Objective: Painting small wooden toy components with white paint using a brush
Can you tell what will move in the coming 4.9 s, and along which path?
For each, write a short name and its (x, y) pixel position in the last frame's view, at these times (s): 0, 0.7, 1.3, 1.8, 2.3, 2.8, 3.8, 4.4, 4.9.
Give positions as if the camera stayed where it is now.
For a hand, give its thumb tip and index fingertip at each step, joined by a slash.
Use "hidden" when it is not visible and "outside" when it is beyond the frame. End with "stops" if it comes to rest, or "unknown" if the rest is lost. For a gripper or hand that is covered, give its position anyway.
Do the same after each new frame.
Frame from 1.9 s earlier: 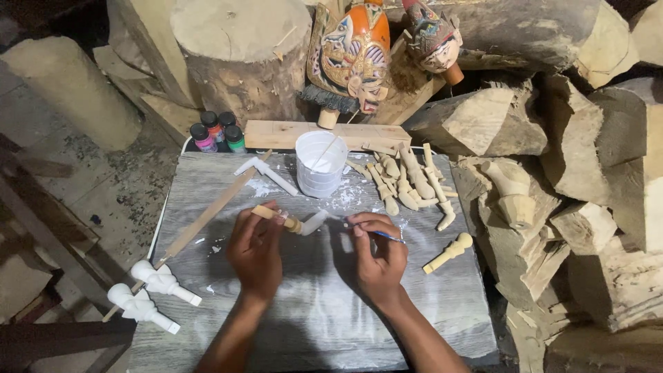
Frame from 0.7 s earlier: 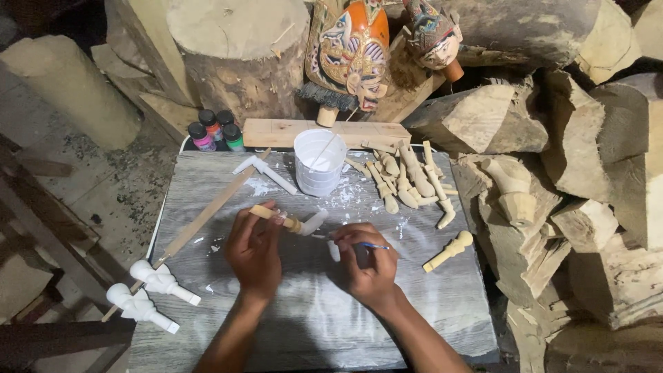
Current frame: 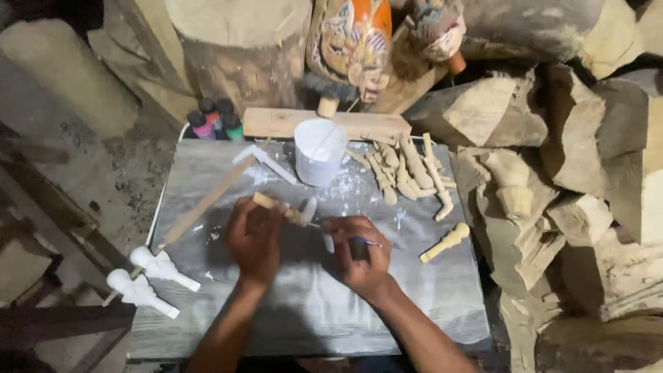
left hand: (280, 205)/(271, 200) (284, 208)/(260, 207) (287, 207)/(266, 208) (288, 208)/(268, 211) (288, 207)/(268, 212) (286, 209)/(270, 215) (288, 210)/(272, 215) (291, 209)/(274, 205) (296, 209)/(272, 206)

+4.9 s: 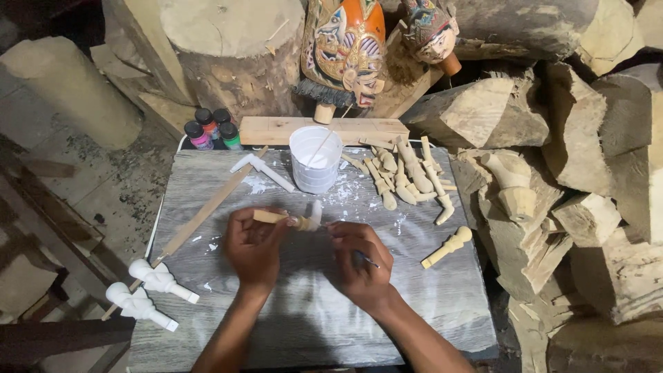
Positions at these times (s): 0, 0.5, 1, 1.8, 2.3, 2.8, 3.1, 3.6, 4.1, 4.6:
carved wooden puppet arm with white-painted hand: (293, 222) (293, 223) (292, 223) (288, 224) (287, 224) (288, 224) (289, 225) (290, 229) (287, 237) (289, 237)
thin blue paintbrush: (349, 247) (349, 244) (347, 246) (346, 252) (342, 245) (343, 246) (343, 240) (349, 230) (332, 158) (303, 133)
left hand: (291, 218)/(266, 215) (286, 220)/(272, 220) (283, 218)/(278, 208) (271, 214)/(272, 195) (270, 215)/(270, 196) (271, 214)/(270, 196) (271, 216)/(272, 197) (278, 219)/(274, 202) (274, 221)/(272, 210) (278, 218)/(271, 202)
right hand: (341, 243)/(338, 246) (342, 239)/(339, 245) (335, 241)/(335, 247) (332, 248)/(333, 251) (337, 245)/(335, 246) (336, 245)/(335, 248) (333, 234)/(332, 243) (337, 227)/(343, 226) (329, 156)/(332, 152) (303, 142)/(301, 137)

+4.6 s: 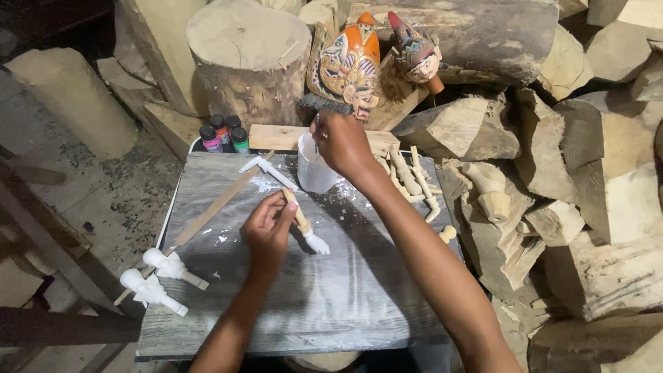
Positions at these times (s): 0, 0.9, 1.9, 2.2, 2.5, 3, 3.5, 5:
thin blue paintbrush: (317, 133) (323, 133) (372, 144) (373, 148) (372, 153) (346, 194) (351, 204) (353, 209)
right hand: (317, 141)/(315, 136) (324, 134)/(324, 127) (367, 144)/(383, 137) (370, 147)/(386, 142) (372, 151)/(386, 148) (351, 192)/(358, 177) (351, 205)/(361, 181) (352, 212)/(366, 200)

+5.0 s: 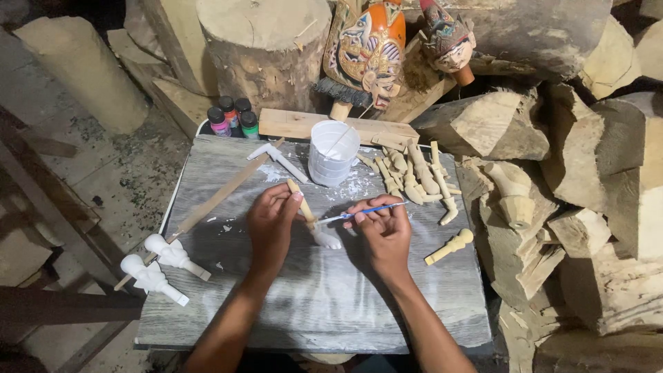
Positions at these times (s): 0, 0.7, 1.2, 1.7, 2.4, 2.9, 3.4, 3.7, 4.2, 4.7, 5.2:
right hand: (359, 215)/(375, 203) (360, 217)/(376, 208) (359, 217)/(373, 211) (359, 222)/(373, 216) stops

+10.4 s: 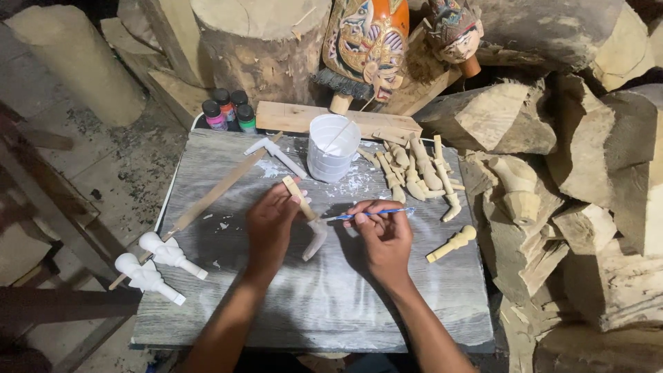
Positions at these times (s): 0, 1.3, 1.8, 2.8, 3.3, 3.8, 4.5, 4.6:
left hand: (300, 199)/(296, 180) (301, 198)/(286, 174) stops
right hand: (361, 215)/(373, 210) (359, 213)/(370, 210) (360, 212)/(371, 209) (361, 216)/(369, 218) (360, 218)/(367, 220) stops

